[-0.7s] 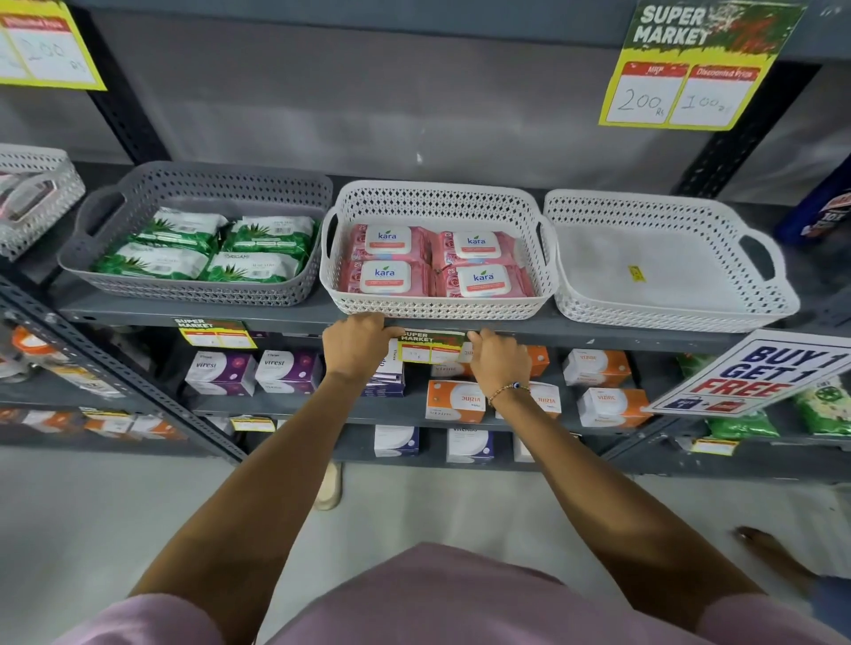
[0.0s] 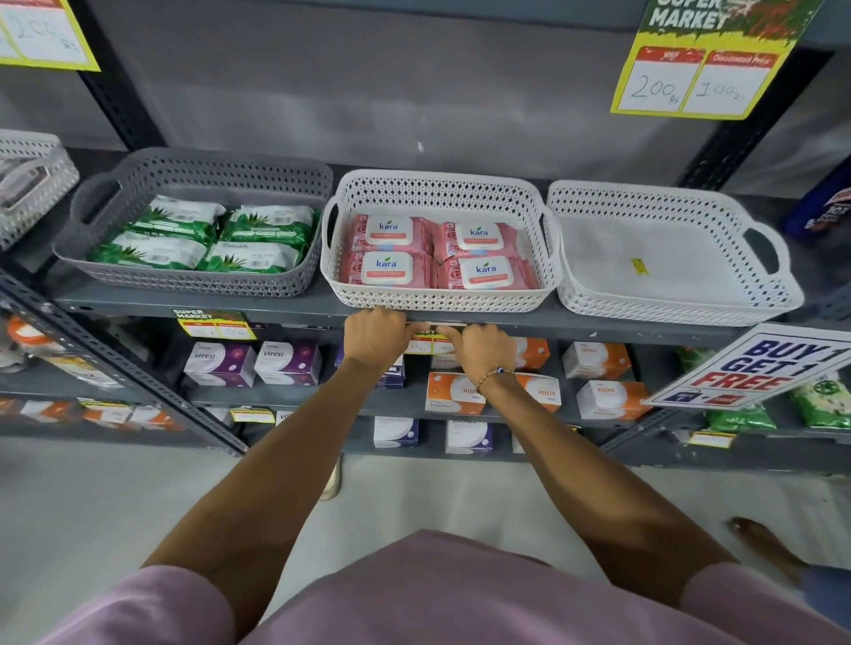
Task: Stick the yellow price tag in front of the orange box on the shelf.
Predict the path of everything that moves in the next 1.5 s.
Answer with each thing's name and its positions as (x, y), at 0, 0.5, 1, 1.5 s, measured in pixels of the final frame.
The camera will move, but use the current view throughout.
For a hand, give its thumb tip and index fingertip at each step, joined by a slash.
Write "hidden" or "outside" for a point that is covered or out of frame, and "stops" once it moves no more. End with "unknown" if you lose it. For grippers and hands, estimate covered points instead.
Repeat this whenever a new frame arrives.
left hand: (424, 324)/(387, 335) (411, 323)/(376, 335) (421, 326)/(376, 335) (399, 319)/(369, 340)
right hand: (440, 327)/(469, 346) (460, 326)/(492, 349) (437, 329)/(467, 342) (456, 324)/(487, 352)

